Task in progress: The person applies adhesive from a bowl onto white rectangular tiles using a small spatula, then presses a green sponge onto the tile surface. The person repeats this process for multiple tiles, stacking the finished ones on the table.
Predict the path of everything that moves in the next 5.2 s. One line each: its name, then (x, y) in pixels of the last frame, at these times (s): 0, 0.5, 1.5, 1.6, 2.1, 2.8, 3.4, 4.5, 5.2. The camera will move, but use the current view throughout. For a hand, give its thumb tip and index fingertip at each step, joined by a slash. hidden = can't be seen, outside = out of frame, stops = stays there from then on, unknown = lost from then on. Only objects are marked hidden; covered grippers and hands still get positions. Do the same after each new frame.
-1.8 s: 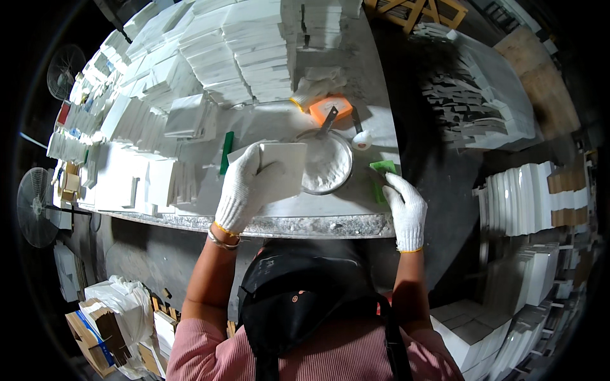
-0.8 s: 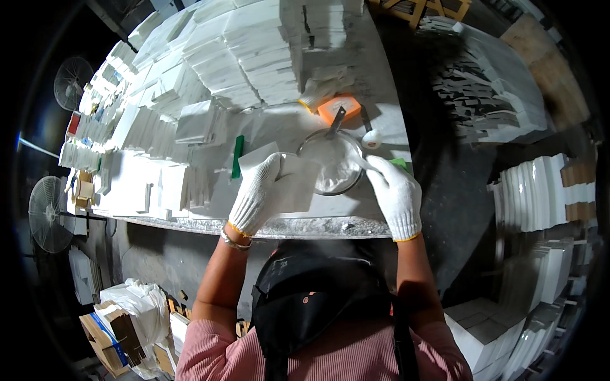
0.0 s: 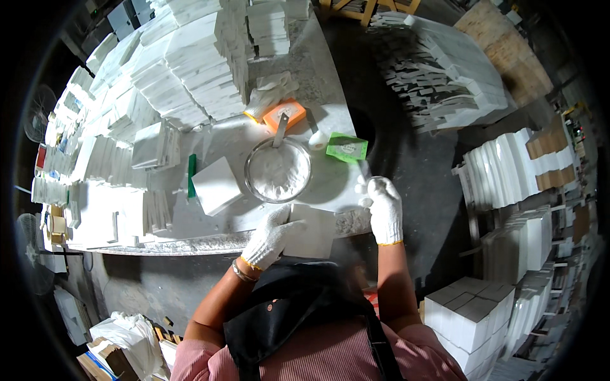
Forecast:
white square tile: (308, 231) (335, 211) (348, 185) (347, 186) (348, 186) (349, 186) (348, 184) (366, 172) (361, 186)
thin metal spatula blade: (366, 173) (367, 143) (380, 189) (373, 188) (370, 188) (369, 188) (379, 183) (401, 169) (376, 178)
green sponge block: (347, 148) (342, 135) stops
left hand: (301, 225)/(305, 218) (330, 207)/(334, 196) (344, 212)/(351, 174) (344, 214)/(342, 173) unknown
right hand: (374, 182)/(369, 180) (375, 147)/(372, 146) (393, 193)/(389, 186) (385, 192)/(381, 184) (383, 197)/(379, 187) (383, 202)/(379, 187) (390, 195)/(386, 183) (404, 181)/(399, 178) (396, 178)/(387, 169)

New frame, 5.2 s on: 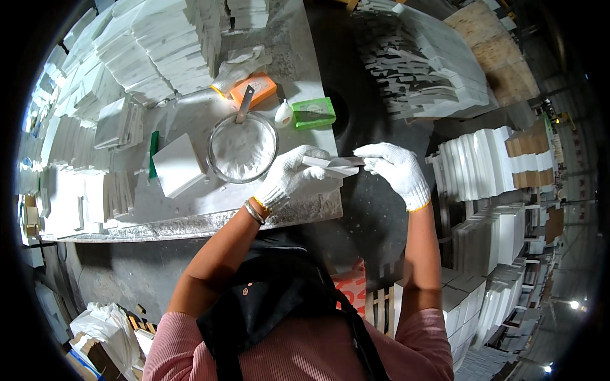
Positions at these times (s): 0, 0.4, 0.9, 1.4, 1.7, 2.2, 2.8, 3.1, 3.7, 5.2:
white square tile: (331, 169) (330, 167) (331, 167) (329, 167) (332, 168) (327, 172) (335, 188) (327, 175) stops
thin metal spatula blade: (348, 162) (341, 167) (343, 165) (343, 158) (362, 152) (381, 159) (363, 164) (356, 165) (339, 170) (347, 159)
left hand: (326, 174)/(324, 155) (322, 174)/(326, 164) (325, 172)/(323, 161) (327, 172)/(325, 159) (327, 173)/(326, 160) (323, 167)/(325, 155) (312, 165)/(333, 172) (324, 182)/(324, 169) (312, 176)/(323, 166) (320, 180)/(323, 165)
right hand: (370, 163)/(360, 152) (359, 163)/(347, 157) (363, 164)/(355, 155) (361, 169)/(354, 156) (375, 170)/(371, 155) (376, 183)/(380, 164) (344, 198)/(345, 187) (343, 189)/(344, 173) (357, 168)/(347, 159) (363, 179)/(358, 160)

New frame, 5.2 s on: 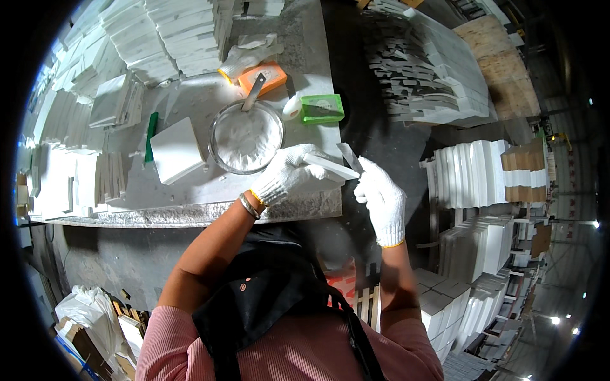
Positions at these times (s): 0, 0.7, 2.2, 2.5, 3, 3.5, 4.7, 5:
white square tile: (331, 169) (337, 174) (322, 172) (321, 165) (321, 165) (325, 171) (333, 179) (330, 181)
thin metal spatula blade: (351, 158) (385, 167) (363, 193) (326, 166) (267, 155) stops
green sponge block: (322, 109) (322, 109) (322, 109) (322, 109) (322, 109) (320, 111) (368, 179) (370, 178)
left hand: (322, 176)/(326, 162) (327, 180)/(334, 165) (314, 194)/(310, 204) (303, 222)/(298, 207) (305, 228)/(306, 212) (328, 203)/(320, 156) (324, 194)/(310, 151) (322, 209)/(325, 166)
right hand: (366, 180)/(362, 161) (378, 191)/(389, 169) (369, 218)/(380, 192) (343, 193)/(348, 163) (287, 162)/(289, 145) (326, 125)/(322, 93) (382, 182)/(365, 169) (383, 180)/(370, 167)

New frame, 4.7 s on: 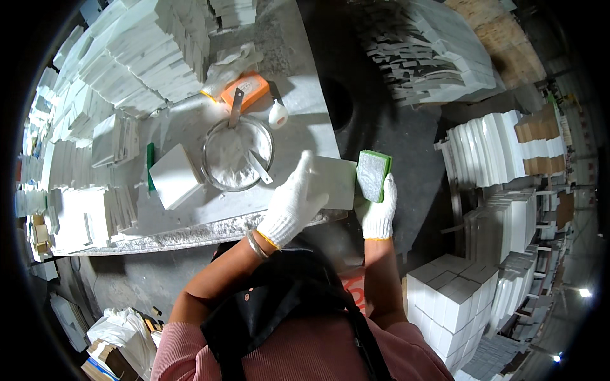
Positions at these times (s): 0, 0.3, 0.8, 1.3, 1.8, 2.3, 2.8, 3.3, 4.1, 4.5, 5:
white square tile: (329, 183) (328, 185) (328, 185) (326, 184) (322, 186) (324, 185) (326, 184) (323, 185) (331, 172) stops
green sponge block: (374, 175) (375, 174) (361, 170) (368, 168) (360, 171) (367, 169) (368, 172) (356, 173) (375, 179) (375, 182) (369, 173)
left hand: (327, 198)/(307, 155) (328, 212)/(325, 169) (333, 214)/(329, 169) (337, 214)/(330, 169) (338, 216)/(329, 171) unknown
right hand: (389, 176)/(370, 165) (389, 175)/(374, 162) (362, 167)/(368, 152) (367, 165)/(374, 151) (357, 170)/(370, 153) (369, 165)/(371, 154) (369, 169)/(377, 151) (353, 172)/(369, 150) (380, 177)/(373, 166) (382, 181)/(379, 163) (367, 173)/(373, 152)

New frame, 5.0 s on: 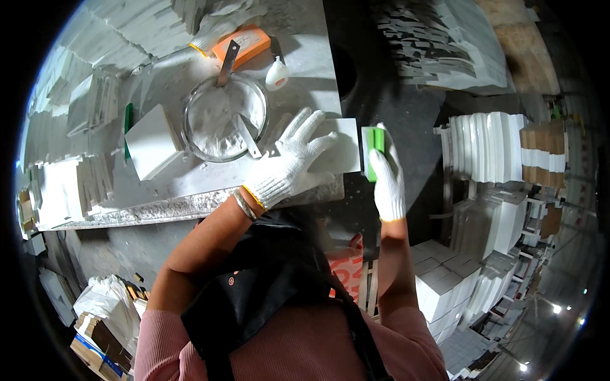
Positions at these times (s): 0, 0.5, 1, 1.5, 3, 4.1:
white square tile: (330, 146) (328, 146) (328, 146) (331, 146) (328, 146) (300, 199)
green sponge block: (373, 152) (366, 162) (367, 156) (364, 138) (363, 161) (313, 130)
left hand: (326, 175)/(332, 137) (326, 175)/(332, 138) (325, 177)/(330, 140) (326, 176)/(331, 139) (325, 175)/(332, 139) (297, 230)/(284, 169)
right hand: (371, 153)/(379, 129) (363, 160)/(375, 135) (365, 156)/(374, 134) (359, 141)/(374, 119) (356, 161)/(374, 135) (327, 182)/(353, 141)

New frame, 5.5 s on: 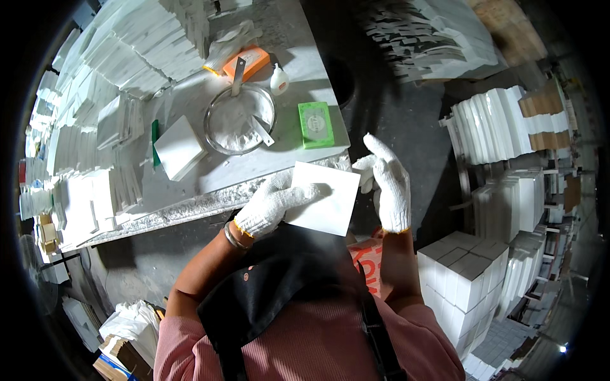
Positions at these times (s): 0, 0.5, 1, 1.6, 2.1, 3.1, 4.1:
white square tile: (322, 198) (293, 178) (259, 174) (243, 174) (245, 168) stops
left hand: (319, 190)/(326, 182) (280, 177)/(290, 165) (247, 183)/(257, 160) (233, 181)/(240, 163) stops
right hand: (376, 163)/(368, 141) (330, 208)/(329, 181) (296, 164)/(293, 147) (279, 137)/(273, 121) (289, 123)/(284, 115) (283, 135)/(277, 125) (289, 134)/(284, 129)

